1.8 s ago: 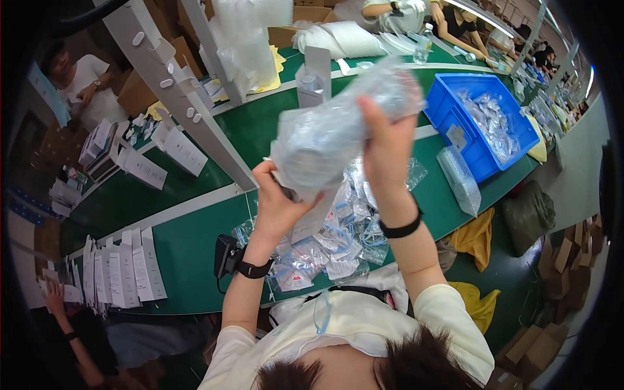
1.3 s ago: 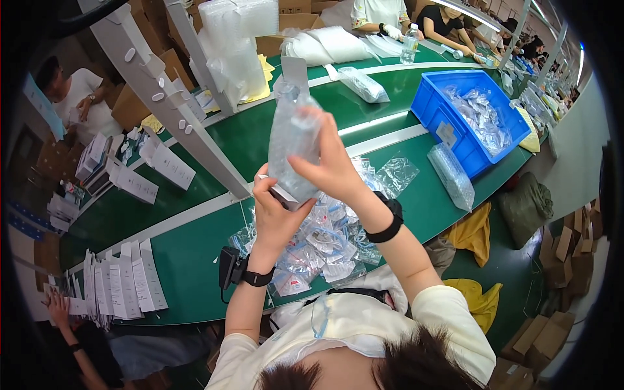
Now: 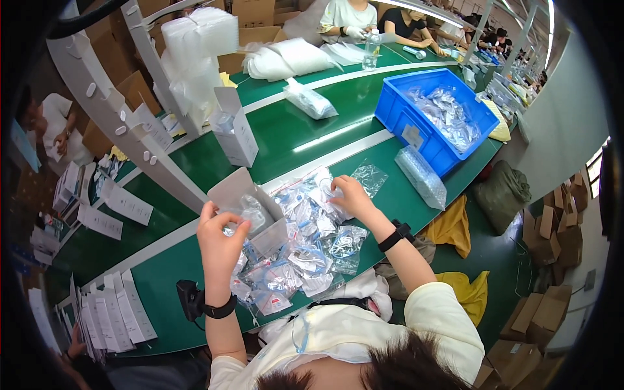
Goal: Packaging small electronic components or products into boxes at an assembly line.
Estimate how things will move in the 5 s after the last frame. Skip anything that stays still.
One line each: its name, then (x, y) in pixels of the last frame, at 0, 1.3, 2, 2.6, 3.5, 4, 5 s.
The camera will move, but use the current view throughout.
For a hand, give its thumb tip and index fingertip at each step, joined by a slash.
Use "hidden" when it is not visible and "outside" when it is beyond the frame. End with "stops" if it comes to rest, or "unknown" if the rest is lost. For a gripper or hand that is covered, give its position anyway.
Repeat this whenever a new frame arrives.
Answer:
white cardboard product box: (252, 214) (213, 230) (205, 132) (189, 159) stops
white cardboard product box: (136, 307) (136, 307) (136, 307) (152, 278) (131, 230) (191, 236) (243, 221)
bubble-wrapped handheld fan: (311, 99) (311, 99) (276, 108) (265, 111) (299, 122) (274, 154) (252, 219)
small clear accessory bag: (327, 188) (253, 211) hidden hidden hidden hidden hidden
left hand: (247, 225)/(237, 223) (240, 206)/(236, 207) (179, 299)/(164, 277) (180, 301)/(157, 282) (201, 287)/(167, 258) (267, 229)/(218, 212) (246, 234)/(232, 224)
right hand: (332, 203)/(330, 185) (279, 225)/(265, 209) (272, 144)/(276, 108) (265, 113)/(265, 95) (304, 102)/(292, 99) (289, 142)/(317, 120) (326, 167)/(329, 151)

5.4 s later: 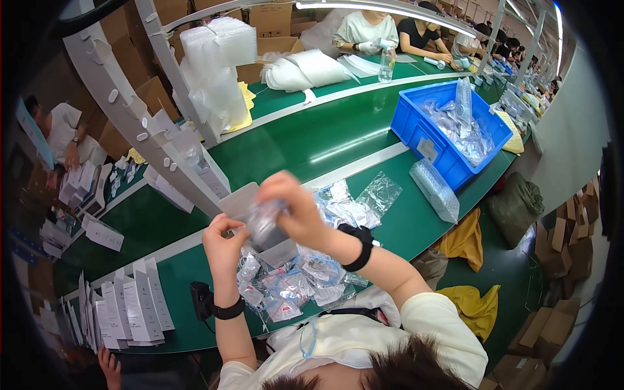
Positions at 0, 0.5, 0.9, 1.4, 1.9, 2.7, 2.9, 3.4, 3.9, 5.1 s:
white cardboard product box: (258, 229) (255, 223) (252, 211) (257, 218) (250, 233) (254, 225) (263, 222) (282, 208) (269, 133) (208, 162)
white cardboard product box: hidden hidden hidden hidden hidden (155, 296) (155, 296) (155, 296) (155, 296) (248, 245)
bubble-wrapped handheld fan: (435, 190) (435, 190) (435, 190) (435, 190) (435, 190) (435, 190) (435, 190) (435, 190) (435, 190) (369, 176)
small clear accessory bag: (263, 218) (253, 213) (255, 213) (264, 215) (248, 230) (256, 224) (262, 221) (287, 211) (267, 120) hidden
left hand: (246, 231)/(240, 227) (245, 223)/(239, 221) (247, 220)/(241, 220) (246, 222)/(241, 224) (227, 235)/(226, 240) (235, 228)/(232, 228) (266, 245)/(237, 216) (283, 248)/(244, 217) (157, 316)/(129, 292) (266, 275)/(228, 226)
right hand: (264, 221)/(260, 197) (263, 234)/(258, 225) (267, 239)/(273, 229) (282, 227)/(285, 218) (481, 155)/(487, 157) (452, 182)/(454, 170) (420, 196)/(425, 180) (298, 239)/(286, 196) (263, 142)/(288, 113) (397, 132)/(381, 118)

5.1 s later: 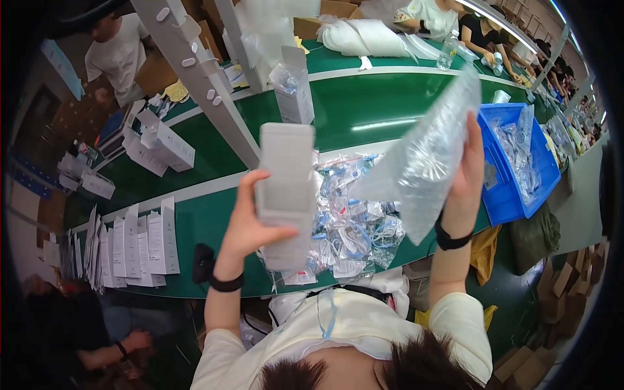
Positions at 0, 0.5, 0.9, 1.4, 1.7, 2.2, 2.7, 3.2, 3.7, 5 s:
white cardboard product box: (287, 197) (314, 184) (323, 177) (319, 178) (314, 183) (309, 175) (310, 170) (315, 167) (316, 168) (290, 176)
bubble-wrapped handheld fan: (429, 156) (363, 115) (329, 171) (317, 180) (314, 186) hidden hidden hidden hidden hidden
small clear accessory bag: hidden hidden hidden (379, 170) (388, 151) (317, 164) (301, 184) (312, 174) (309, 176) (313, 180)
left hand: (297, 233)/(268, 173) (327, 211)/(286, 178) (340, 206)/(288, 178) (323, 209)/(295, 175) (310, 200)/(299, 192) (296, 183)/(289, 183) (291, 185)/(284, 188) (293, 190)/(287, 193) (297, 189)/(290, 195) (302, 190)/(296, 191)
right hand: (464, 121)/(449, 102) (371, 99)/(403, 87) (329, 173)/(322, 144) (375, 168)/(373, 153) (388, 155)/(391, 141) (323, 177)/(338, 148) (313, 198)/(306, 189) (319, 196)/(306, 183) (324, 208)/(314, 195) (323, 206)/(317, 191)

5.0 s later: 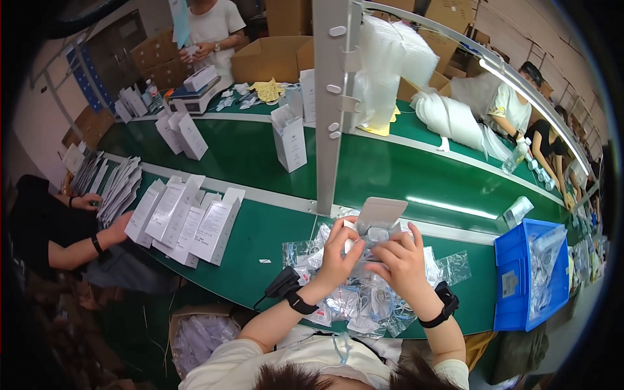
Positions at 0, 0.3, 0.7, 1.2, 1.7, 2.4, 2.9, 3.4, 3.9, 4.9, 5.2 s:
white cardboard product box: (376, 234) (369, 236) (396, 214) (400, 161) (421, 166) stops
white cardboard product box: (218, 226) (218, 226) (218, 226) (218, 226) (347, 248) (372, 270) (376, 266) (376, 259) (376, 260) (369, 251) (358, 252)
bubble-wrapped handheld fan: (565, 242) (565, 242) (565, 242) (565, 242) (565, 242) (565, 242) (565, 242) (565, 242) (536, 251) (575, 260) (487, 229)
bubble-wrapped handheld fan: hidden hidden hidden hidden hidden hidden hidden hidden (509, 264) (558, 268) (450, 271)
blue plastic bin: (531, 275) (531, 275) (531, 275) (531, 275) (531, 275) (528, 280) (509, 293) stops
small clear accessory bag: (375, 239) (374, 241) (389, 219) hidden hidden hidden hidden hidden hidden hidden hidden
left hand: (362, 243)/(356, 242) (361, 244)/(354, 240) (311, 248)/(298, 216) (214, 249)/(204, 218) (317, 300)/(310, 247) (370, 288)/(360, 241) (373, 285)/(360, 241) (376, 275)/(362, 240) (376, 275)/(364, 242) (368, 272)/(351, 232) (353, 279)/(341, 236)
right hand: (374, 263)/(375, 250) (373, 273)/(375, 252) (385, 241)/(399, 201) (385, 168)/(417, 151) (376, 302)/(375, 246) (506, 278)/(517, 281) (528, 254)/(548, 253) (525, 252)/(534, 253) (516, 251)/(535, 249) (578, 259)/(573, 250) (439, 279)/(464, 238)

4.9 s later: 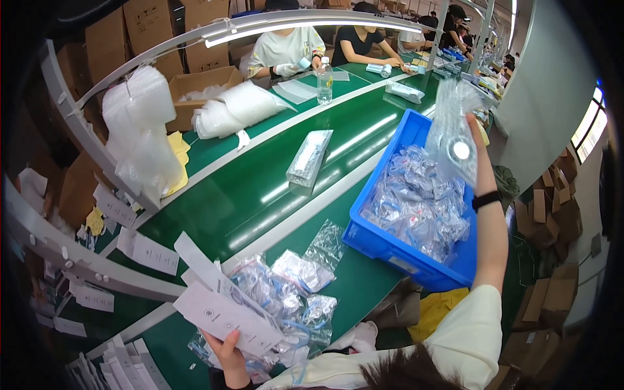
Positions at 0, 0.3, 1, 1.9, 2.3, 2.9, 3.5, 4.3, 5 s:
white cardboard product box: (227, 312) (216, 325) (207, 328) (196, 321) (194, 318) (197, 306) (165, 331) (183, 352) (175, 344)
bubble-wrapped handheld fan: (309, 158) (309, 158) (309, 158) (309, 158) (309, 158) (259, 220) (180, 332) (194, 346) (182, 338)
bubble-wrapped handheld fan: (456, 136) (257, 251) stops
bubble-wrapped handheld fan: (446, 146) (283, 294) (250, 300) stops
blue plastic bin: (414, 203) (414, 203) (419, 201) (408, 174) stops
small clear accessory bag: hidden hidden hidden hidden hidden hidden hidden (196, 307) (177, 339)
left hand: (235, 333)/(203, 308) (227, 349)/(195, 321) (214, 348)/(188, 323) (215, 355)/(162, 317) (225, 346)/(178, 317) (232, 322)/(182, 312) (207, 332)/(159, 339) (186, 352)/(180, 351) (167, 337)/(168, 339)
right hand: (463, 118)/(450, 113) (291, 298)/(269, 255) (393, 244)/(405, 230) (231, 338)/(204, 304) (271, 183)/(249, 181) (236, 202)/(238, 163) (185, 324)/(163, 310) (222, 313)/(204, 308) (202, 350)/(174, 340)

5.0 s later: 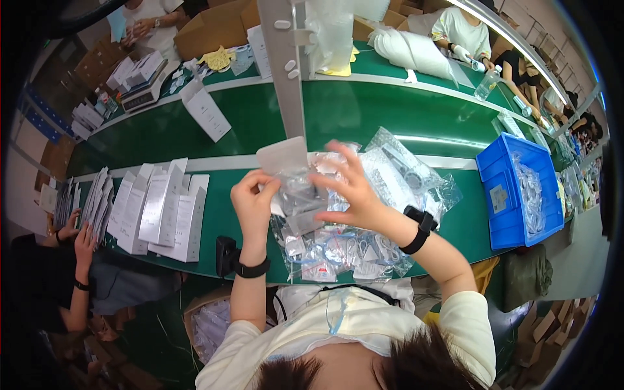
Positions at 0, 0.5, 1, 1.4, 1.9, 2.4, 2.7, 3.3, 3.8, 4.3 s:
white cardboard product box: (295, 190) (405, 74) (407, 82) stops
white cardboard product box: (162, 204) (162, 204) (273, 231) (274, 234) (355, 198) (339, 191) (326, 178) (329, 189) (320, 183) (332, 182)
bubble-wrapped handheld fan: (408, 168) (408, 168) (408, 168) (403, 161) (439, 137) (380, 156) (341, 187) (337, 193) hidden hidden
small clear accessory bag: (297, 187) (418, 72) (408, 79) (408, 79) hidden hidden hidden hidden hidden hidden
small clear accessory bag: hidden hidden hidden hidden hidden (441, 206) (441, 206) (409, 174) (315, 193) (331, 188)
left hand: (278, 181)/(274, 184) (172, 214)/(150, 180) (277, 248)/(248, 208) (279, 217)/(268, 191) (359, 228)/(345, 174) (361, 211)/(315, 178) (339, 210)/(303, 175) (316, 186)/(311, 182) (312, 178)/(308, 173) (283, 179)/(267, 158)
right hand: (319, 212)/(310, 183) (408, 89)/(428, 59) (402, 145)/(413, 124) (401, 162)/(403, 129) (444, 134)/(452, 116) (355, 187)/(379, 147) (432, 189)/(439, 170) (410, 188)/(434, 166) (329, 211)/(335, 201) (330, 218)/(331, 199)

